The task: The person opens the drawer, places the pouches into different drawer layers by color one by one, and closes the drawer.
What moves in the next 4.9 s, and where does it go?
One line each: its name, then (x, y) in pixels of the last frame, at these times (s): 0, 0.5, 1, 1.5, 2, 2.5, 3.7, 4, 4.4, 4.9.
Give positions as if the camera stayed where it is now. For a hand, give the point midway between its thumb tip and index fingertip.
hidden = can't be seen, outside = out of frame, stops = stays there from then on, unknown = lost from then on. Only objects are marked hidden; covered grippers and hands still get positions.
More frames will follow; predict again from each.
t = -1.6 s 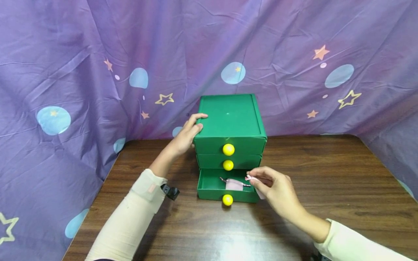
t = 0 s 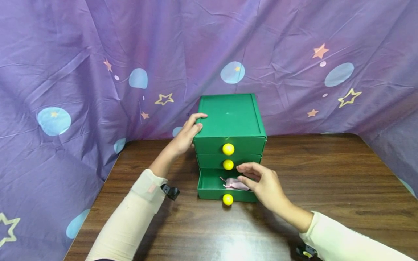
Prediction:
right hand: (244, 173) (244, 175) (244, 181) (243, 187) (241, 196) (239, 199) (237, 200) (237, 200) (236, 200) (237, 195)

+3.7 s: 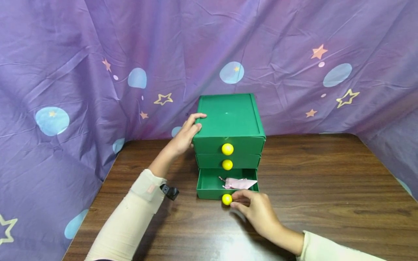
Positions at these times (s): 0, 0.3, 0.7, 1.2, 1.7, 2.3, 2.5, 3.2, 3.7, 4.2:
green drawer with yellow knob: (227, 189) (227, 189) (227, 189) (227, 185) (227, 184) (227, 181) (227, 181) (227, 178) (227, 176) (227, 174)
right hand: (237, 200) (236, 200) (235, 200) (236, 195) (236, 194) (236, 191) (236, 190) (236, 186) (236, 184) (236, 181)

